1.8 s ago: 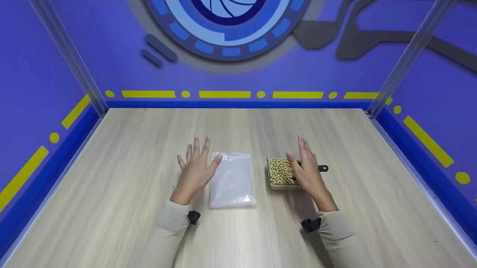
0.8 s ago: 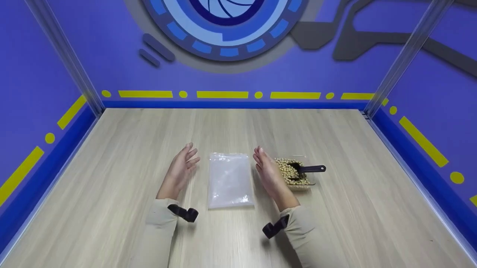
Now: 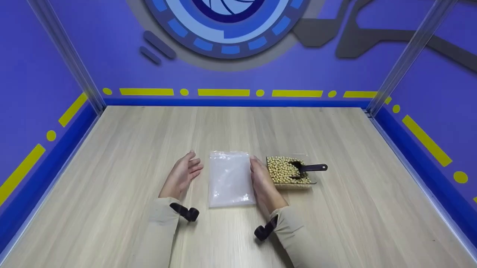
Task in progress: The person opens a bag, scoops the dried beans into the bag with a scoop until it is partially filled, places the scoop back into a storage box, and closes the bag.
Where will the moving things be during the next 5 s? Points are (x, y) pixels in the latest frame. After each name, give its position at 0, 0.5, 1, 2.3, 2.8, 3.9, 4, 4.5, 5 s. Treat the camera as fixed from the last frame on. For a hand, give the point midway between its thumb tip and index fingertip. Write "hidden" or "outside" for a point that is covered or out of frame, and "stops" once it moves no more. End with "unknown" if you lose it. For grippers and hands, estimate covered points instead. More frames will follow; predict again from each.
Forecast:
left hand: (197, 157) (202, 160) (211, 165) (217, 155) (220, 153) (230, 160) (230, 159) (229, 148) (235, 158)
right hand: (255, 161) (247, 166) (242, 170) (246, 162) (250, 160) (253, 166) (253, 167) (252, 166) (252, 163)

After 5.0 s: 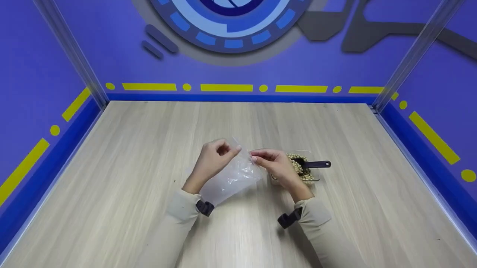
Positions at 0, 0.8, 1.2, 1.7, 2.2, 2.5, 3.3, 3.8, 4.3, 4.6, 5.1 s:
clear plastic zip bag: (228, 175) (229, 176) (228, 170) (226, 168) (222, 164) (221, 164) (222, 164) (222, 165) (222, 165) (222, 166) (225, 169)
left hand: (237, 154) (247, 162) (249, 163) (245, 163) (245, 165) (246, 165) (247, 168) stops

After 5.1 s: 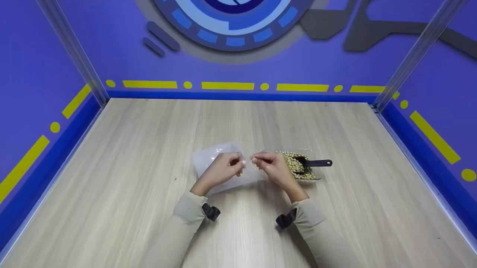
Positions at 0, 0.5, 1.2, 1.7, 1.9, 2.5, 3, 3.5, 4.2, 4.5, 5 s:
clear plastic zip bag: (226, 167) (228, 168) (230, 169) (230, 167) (230, 167) (232, 164) (233, 165) (233, 168) (233, 173) (233, 174) (234, 176)
left hand: (247, 169) (246, 171) (244, 174) (243, 176) (243, 177) (242, 175) (243, 160) (242, 152) (247, 158) (249, 162) (249, 164)
right hand: (255, 162) (257, 160) (259, 157) (262, 155) (264, 155) (265, 155) (263, 156) (260, 157) stops

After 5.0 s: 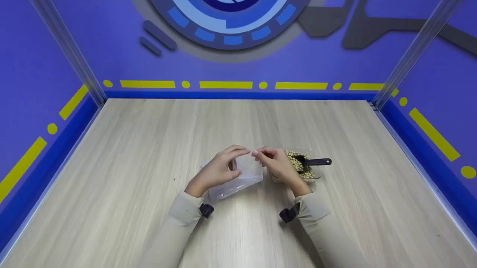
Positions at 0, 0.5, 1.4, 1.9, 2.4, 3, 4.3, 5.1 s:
right hand: (256, 158) (258, 157) (273, 151) (295, 152) (306, 163) (309, 167) (306, 166) (306, 166)

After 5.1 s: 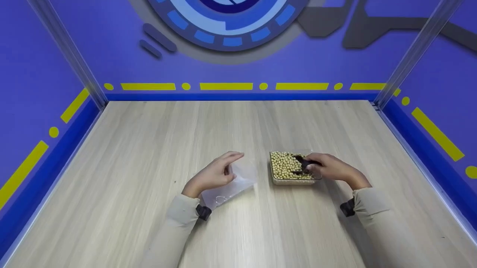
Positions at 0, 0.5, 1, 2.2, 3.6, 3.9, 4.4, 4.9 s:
black plastic scoop: (304, 164) (305, 164) (304, 163) (302, 162) (292, 157) (284, 158) (273, 161) (269, 162)
right hand: (307, 167) (309, 166) (309, 165) (311, 164) (301, 160) (292, 161) (282, 164) (278, 164)

